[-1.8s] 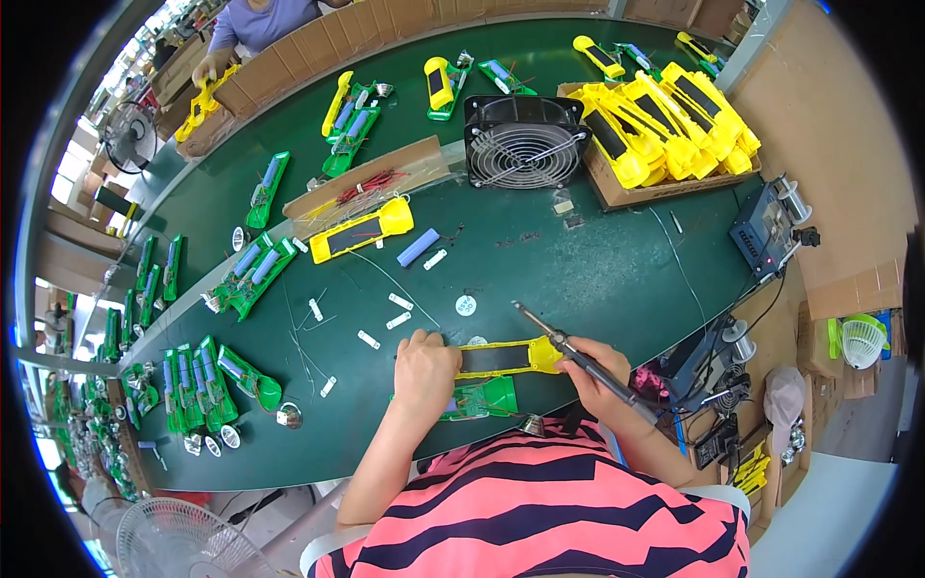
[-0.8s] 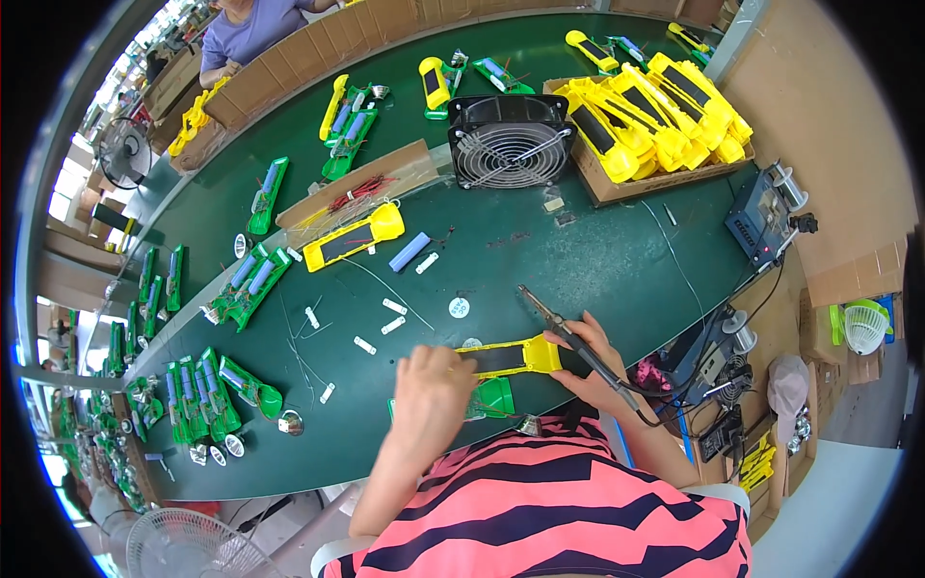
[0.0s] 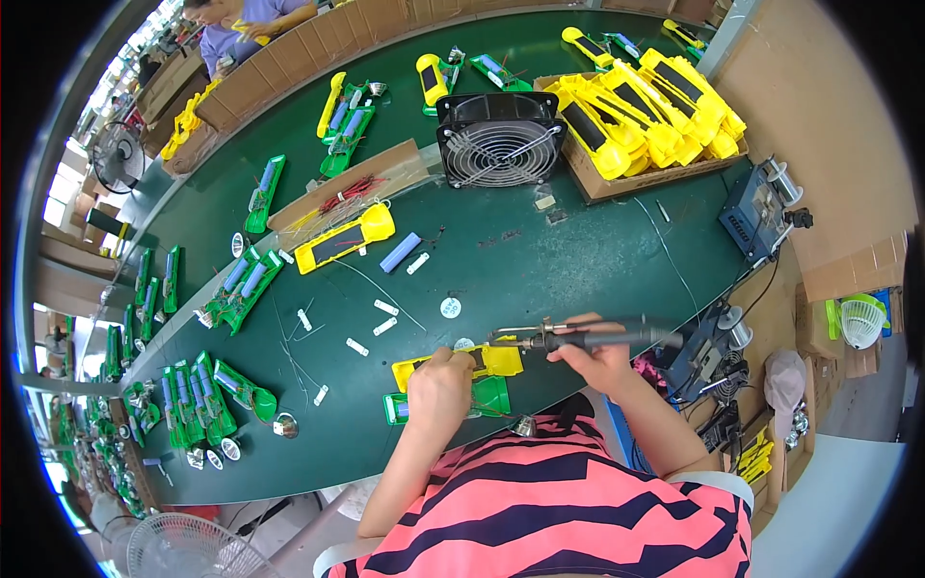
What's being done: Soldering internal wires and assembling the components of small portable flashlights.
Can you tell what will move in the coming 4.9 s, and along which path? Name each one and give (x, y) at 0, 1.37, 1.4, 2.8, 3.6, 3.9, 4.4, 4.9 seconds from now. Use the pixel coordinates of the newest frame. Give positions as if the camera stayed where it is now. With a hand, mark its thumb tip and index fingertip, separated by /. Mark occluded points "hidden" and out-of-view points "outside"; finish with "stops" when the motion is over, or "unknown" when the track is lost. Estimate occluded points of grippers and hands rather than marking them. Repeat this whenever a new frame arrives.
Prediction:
soldering iron: (585, 338) (521, 384) (521, 384) (585, 382) (595, 380) stops
yellow flashlight shell with solar panel: (460, 364) (459, 362) (459, 362) (469, 327) stops
green flashlight shell with battery: (471, 400) (471, 400) (471, 400) (472, 365) stops
left hand: (462, 369)/(466, 366) (469, 368)/(470, 364) (469, 369)/(471, 365) (471, 383)/(466, 379) (469, 380)/(466, 378) (470, 378)/(465, 375) (410, 399)/(406, 389) (471, 395)/(482, 380)
right hand: (555, 347)/(554, 332) (499, 420)/(506, 355) (499, 421)/(506, 357) (553, 384)/(561, 363) (563, 380)/(569, 364) (562, 386)/(566, 371) (557, 386)/(560, 376) (565, 380)/(568, 367)

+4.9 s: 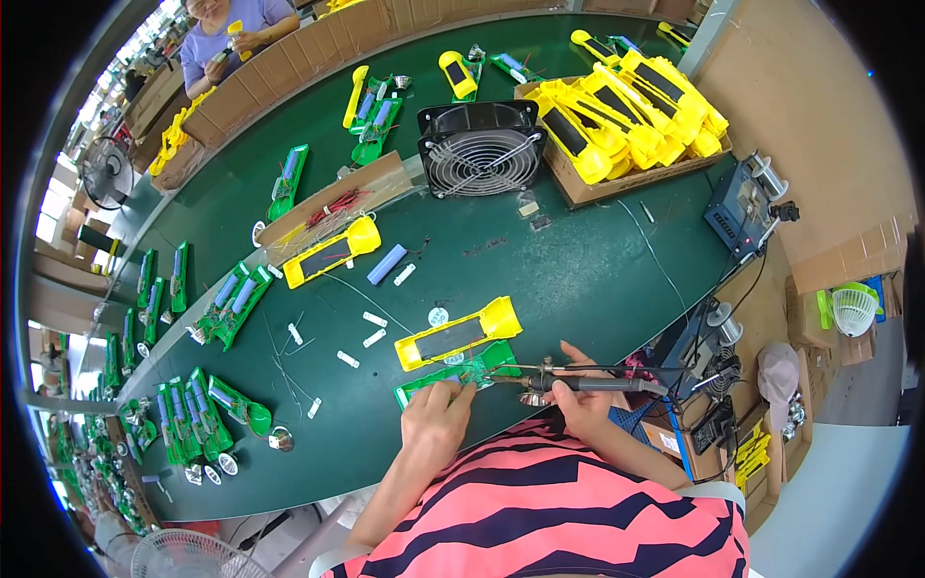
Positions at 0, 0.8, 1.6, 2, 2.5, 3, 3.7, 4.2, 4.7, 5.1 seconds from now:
soldering iron: (582, 383) (578, 379) (627, 352) (650, 320) (695, 185) (680, 138) (699, 165) (560, 347) (553, 358) (549, 374)
yellow flashlight shell with solar panel: (455, 337) (455, 337) (459, 332) (457, 359) (257, 142) (276, 154) stops
green flashlight shell with battery: (460, 376) (459, 375) (464, 376) (486, 367) (277, 139) (293, 155) stops
yellow flashlight shell with solar panel: hidden hidden hidden hidden hidden hidden (625, 119) (497, 313) (483, 335) (464, 365)
green flashlight shell with battery: (179, 277) (179, 277) (179, 277) (179, 277) (179, 277) (179, 277) (161, 261) (440, 388) (449, 404) (449, 404)
left hand: (462, 402)/(472, 387) (467, 405)/(473, 388) (404, 351)/(408, 328) (444, 405)/(421, 392) (266, 181)/(241, 177) (206, 228)/(186, 231) (174, 276)/(151, 267) (409, 393)/(398, 383) (457, 377)/(458, 367) (424, 372)/(424, 372)
right hand: (555, 384)/(557, 371) (547, 384)/(550, 372) (600, 350)/(609, 324) (634, 316)/(645, 297) (680, 183)/(688, 168) (666, 140)/(666, 112) (662, 167)/(658, 142) (549, 341)/(544, 326) (538, 360)/(531, 337) (522, 380)/(525, 361)

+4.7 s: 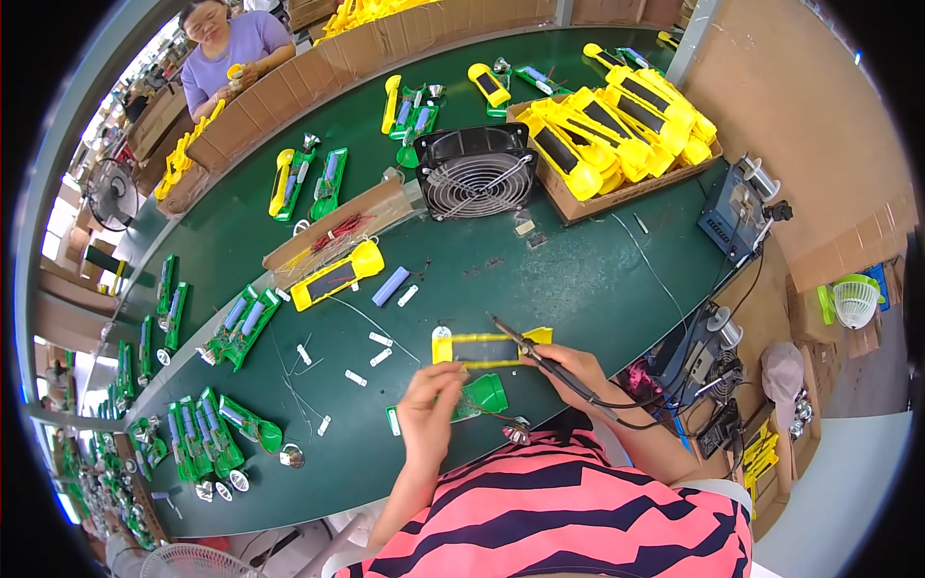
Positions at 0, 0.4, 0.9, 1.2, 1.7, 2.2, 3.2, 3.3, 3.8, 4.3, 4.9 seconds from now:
soldering iron: (555, 368) (551, 383) (538, 361) (538, 361) (559, 386) (559, 369) (552, 367) (542, 370) (569, 336) (554, 335) (547, 389)
yellow flashlight shell with solar panel: (487, 348) (469, 377) (469, 378) (469, 377) (474, 377) (476, 377) (473, 376) (464, 376) (456, 380) stops
left hand: (463, 389)/(464, 379) (432, 385)/(432, 385) (435, 385)/(435, 384) (434, 384)/(436, 383) (432, 387)/(437, 386) (430, 386)/(436, 386) (469, 413)/(472, 405) (479, 399)/(478, 396) (463, 386)/(466, 382) stops
right hand: (541, 371)/(533, 349) (525, 390)/(528, 372) (511, 373)/(510, 361) (510, 374)/(509, 362) (532, 389)/(535, 368) (536, 391)/(538, 351) (530, 384)/(525, 348) (519, 385)/(513, 349) (545, 355)/(541, 343) (528, 355)/(524, 345) (524, 400)/(532, 365)

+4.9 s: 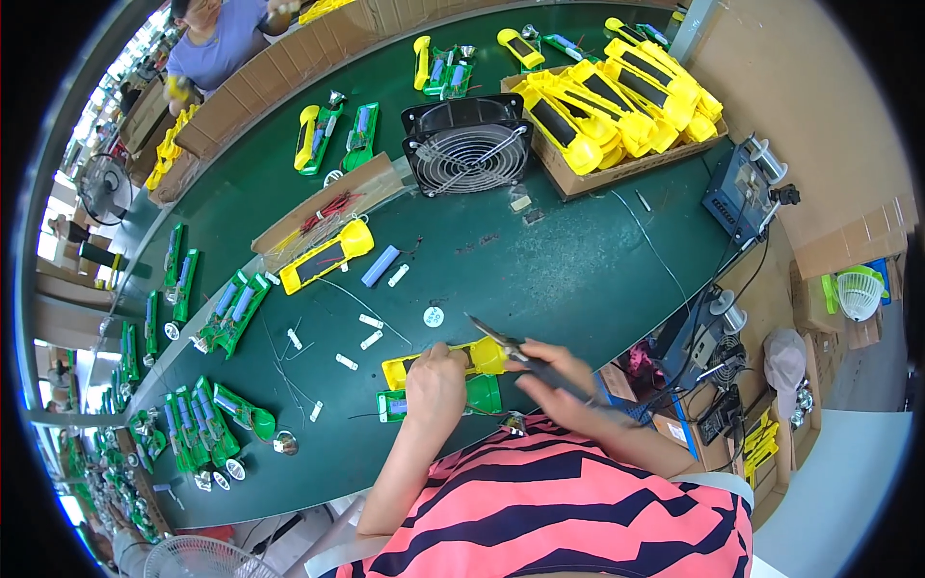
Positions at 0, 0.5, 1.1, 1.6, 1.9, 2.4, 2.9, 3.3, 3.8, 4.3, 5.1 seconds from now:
soldering iron: (543, 371) (516, 374) (572, 387) (571, 382) (572, 382) (584, 381) (586, 389) (585, 385) (586, 381) (583, 378) (606, 369)
yellow flashlight shell with solar panel: (448, 363) (447, 350) (453, 334) stops
green flashlight shell with battery: (462, 399) (458, 386) (461, 370) stops
left hand: (452, 371)/(457, 369) (440, 380)/(427, 375) (458, 382)/(455, 378) (460, 384)/(457, 382) (460, 383)/(457, 382) (459, 381)/(456, 372) (410, 413)/(398, 423) (459, 400)/(467, 387) (467, 402)/(475, 386) stops
right hand: (520, 383)/(528, 347) (501, 399)/(499, 342) (539, 389)/(537, 377) (543, 383)/(547, 369) (542, 383)/(546, 369) (558, 381)/(559, 368) (549, 392)/(553, 378) (554, 389)/(555, 375) (556, 383)/(561, 372) (552, 381)/(555, 371) (577, 369)/(576, 356)

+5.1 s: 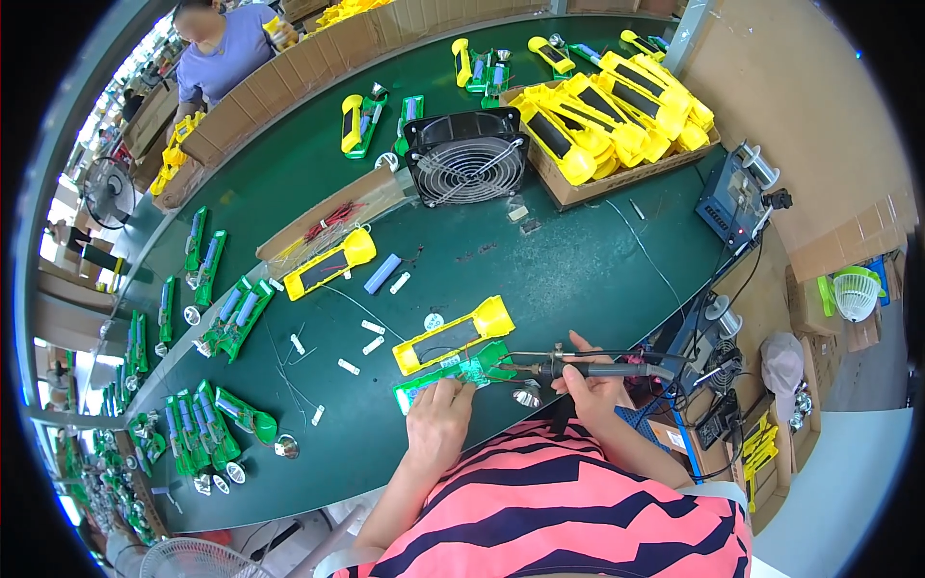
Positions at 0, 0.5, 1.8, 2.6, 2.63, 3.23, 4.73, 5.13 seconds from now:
soldering iron: (593, 370) (616, 348) (656, 151) (554, 327) (553, 329) (535, 345) (521, 355) (542, 371)
yellow flashlight shell with solar panel: (451, 337) (452, 336) (374, 104) stops
green flashlight shell with battery: (455, 374) (392, 105) stops
yellow flashlight shell with solar panel: hidden hidden (615, 116) (495, 300) (496, 302) (471, 327) (457, 376) (457, 377)
green flashlight shell with battery: (246, 413) (246, 413) (246, 413) (445, 378) (444, 379) (447, 412) stops
left hand: (464, 401)/(470, 387) (401, 356)/(403, 331) (234, 269)/(234, 270) (447, 411)/(430, 377) (452, 409)/(435, 373) (452, 370)/(449, 365) (415, 390)/(418, 389) (413, 391)/(416, 391)
right hand: (565, 369)/(564, 357) (595, 345)/(596, 327) (642, 149)/(635, 126) (542, 325)/(533, 311) (543, 325)/(534, 311) (524, 348)/(514, 327) (502, 366)/(498, 354) (520, 387)/(523, 354)

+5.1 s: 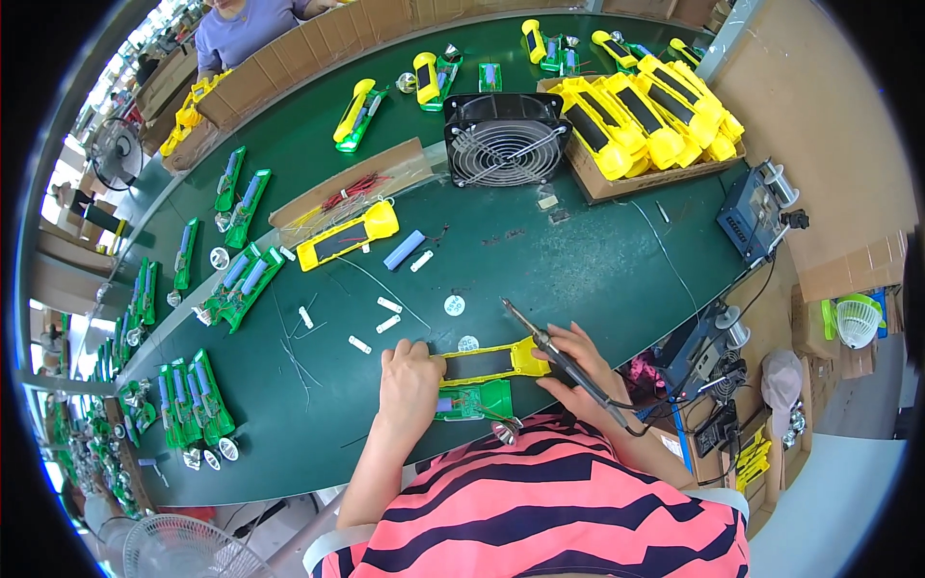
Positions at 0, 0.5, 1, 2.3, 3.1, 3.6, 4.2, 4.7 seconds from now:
soldering iron: (567, 364) (563, 358) (559, 359) (569, 330) (520, 388) (525, 370) (583, 392) (583, 385)
yellow flashlight shell with solar panel: (478, 364) (475, 364) (476, 362) (457, 365) (455, 364) (453, 359) (465, 336) (465, 336)
green flashlight shell with battery: (467, 402) (467, 402) (467, 402) (467, 402) (467, 402) (470, 395) (470, 375) (476, 374)
left hand: (431, 376)/(433, 376) (433, 377)/(435, 373) (469, 400)/(471, 393) (463, 370)/(467, 368) (465, 371)/(468, 367) (455, 404)/(451, 398) (465, 395)/(462, 390) (468, 389)/(464, 388)
right hand: (542, 379)/(549, 346) (540, 377)/(538, 341) (537, 378)/(533, 338) (537, 349)/(535, 338) (500, 419)/(500, 354) (510, 386)/(505, 338) (546, 394)/(547, 379) (548, 392)/(551, 376)

